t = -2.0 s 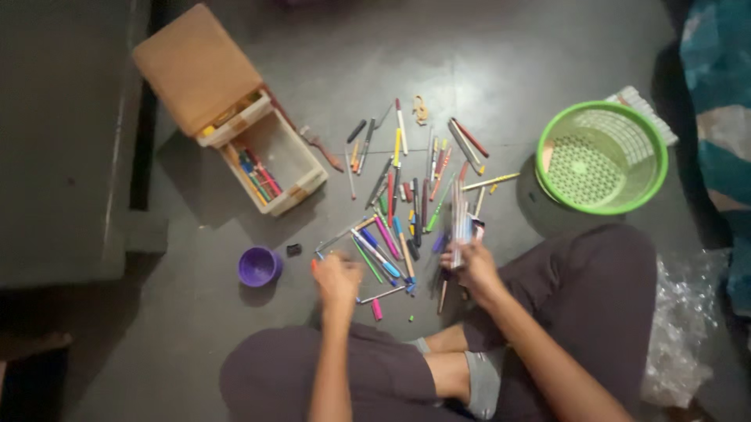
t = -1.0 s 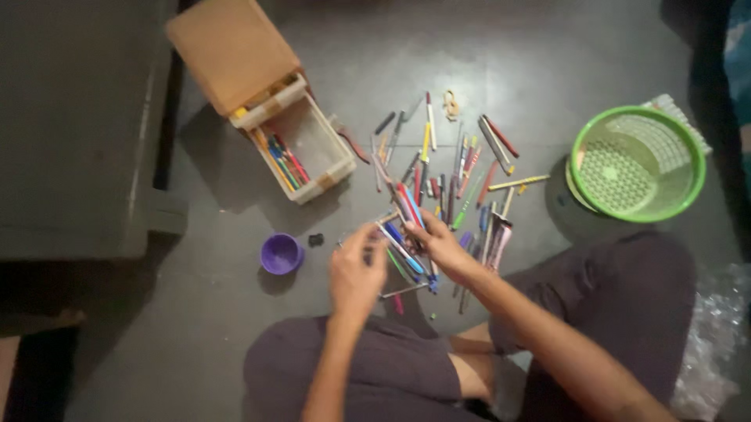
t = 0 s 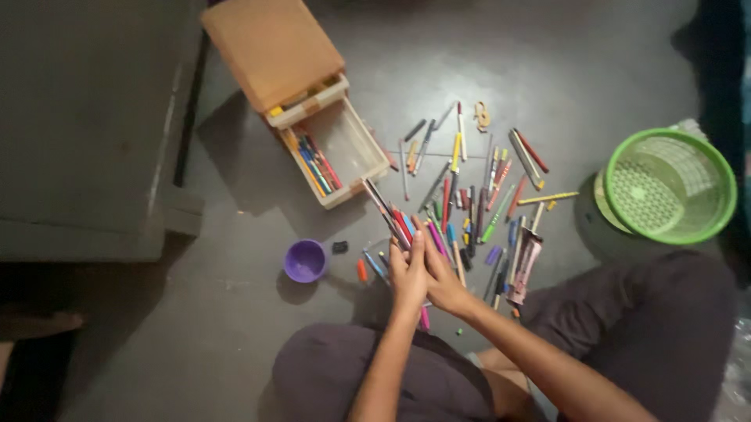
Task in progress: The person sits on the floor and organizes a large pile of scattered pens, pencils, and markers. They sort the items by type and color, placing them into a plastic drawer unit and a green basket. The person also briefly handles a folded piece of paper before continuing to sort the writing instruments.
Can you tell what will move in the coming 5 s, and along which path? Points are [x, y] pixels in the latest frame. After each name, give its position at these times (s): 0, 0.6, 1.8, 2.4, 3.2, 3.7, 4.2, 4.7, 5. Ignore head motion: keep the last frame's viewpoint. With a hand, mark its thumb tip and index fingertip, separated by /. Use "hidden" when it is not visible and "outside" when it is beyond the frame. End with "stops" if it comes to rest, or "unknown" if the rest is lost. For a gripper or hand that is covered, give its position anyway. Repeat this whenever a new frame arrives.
bunch of pens and thin brushes: [394, 219] [445, 247] [349, 137] [333, 149] [331, 148] [333, 159] stops
left hand: [419, 236]/[413, 226] [465, 266]/[466, 252] [370, 226]/[364, 220] [369, 219]/[364, 213] [368, 221]/[362, 214] [367, 224]/[361, 216] [462, 255]/[455, 251] [392, 250]/[384, 222] [356, 224]/[345, 200]
right hand: [404, 265]/[416, 220] [462, 288]/[467, 253] [354, 160]/[357, 158] [352, 176]/[352, 154] [344, 169]/[347, 165] [365, 157]/[363, 150] [507, 247]/[501, 235] [512, 246]/[507, 236] [513, 252]/[509, 242]

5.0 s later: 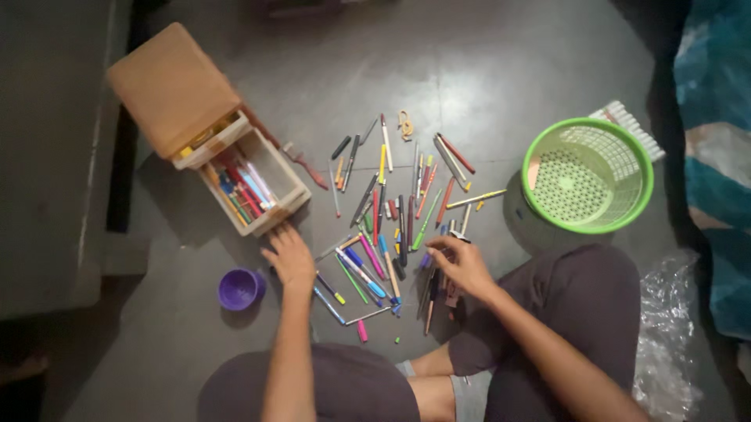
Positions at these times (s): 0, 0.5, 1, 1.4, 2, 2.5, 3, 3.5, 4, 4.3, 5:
short tan-orange pen piece: [339, 172] [339, 172] [339, 172] [339, 172] [353, 190] [390, 234] [430, 249] [546, 177] [536, 180] [531, 182] [519, 186]
light blue patterned pen: [329, 305] [329, 305] [354, 325] [353, 315] stops
dark marker with lime cap: [331, 288] [331, 288] [361, 313] [370, 305] stops
thin green pen: [352, 279] [352, 279] [371, 300] stops
white and blue marker: [361, 273] [361, 273] [382, 290] stops
clear gray pen: [330, 250] [330, 250] [351, 241] [350, 250] stops
long black pen: [350, 163] [350, 163] [350, 163] [350, 163] [365, 176] [359, 190] stops
left hand: [298, 242]/[284, 220] [305, 249]/[292, 231] [353, 252]/[346, 244] [348, 201]/[342, 190] [356, 199]/[346, 193] [390, 236]/[388, 231] [421, 244]/[419, 239] [400, 239]/[401, 240] [424, 250]/[421, 250] [435, 254]/[431, 253] [369, 228]/[360, 230]
right hand: [433, 253]/[430, 244] [441, 245]/[440, 238] [427, 252]/[424, 244] [432, 252]/[429, 244] [430, 246]/[430, 242] [436, 228]/[417, 233] [436, 229]/[418, 239] [547, 175]/[541, 168] [514, 210]/[516, 192] [510, 182]/[518, 172] [500, 188]/[502, 186]

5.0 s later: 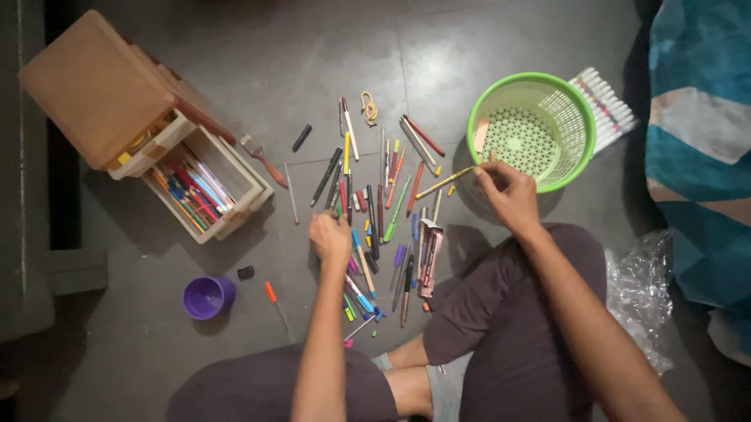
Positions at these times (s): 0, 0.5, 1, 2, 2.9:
green pen cap: [338, 211] [453, 209] [586, 203] hidden hidden
left hand: [343, 215]/[334, 217] [397, 209]/[382, 195] [363, 224]/[360, 202] [441, 164]/[440, 159] [312, 273]/[307, 267]
right hand: [478, 172]/[480, 169] [489, 161]/[465, 169] [672, 180]/[661, 179] [548, 196]/[550, 193] [394, 262]/[394, 253]

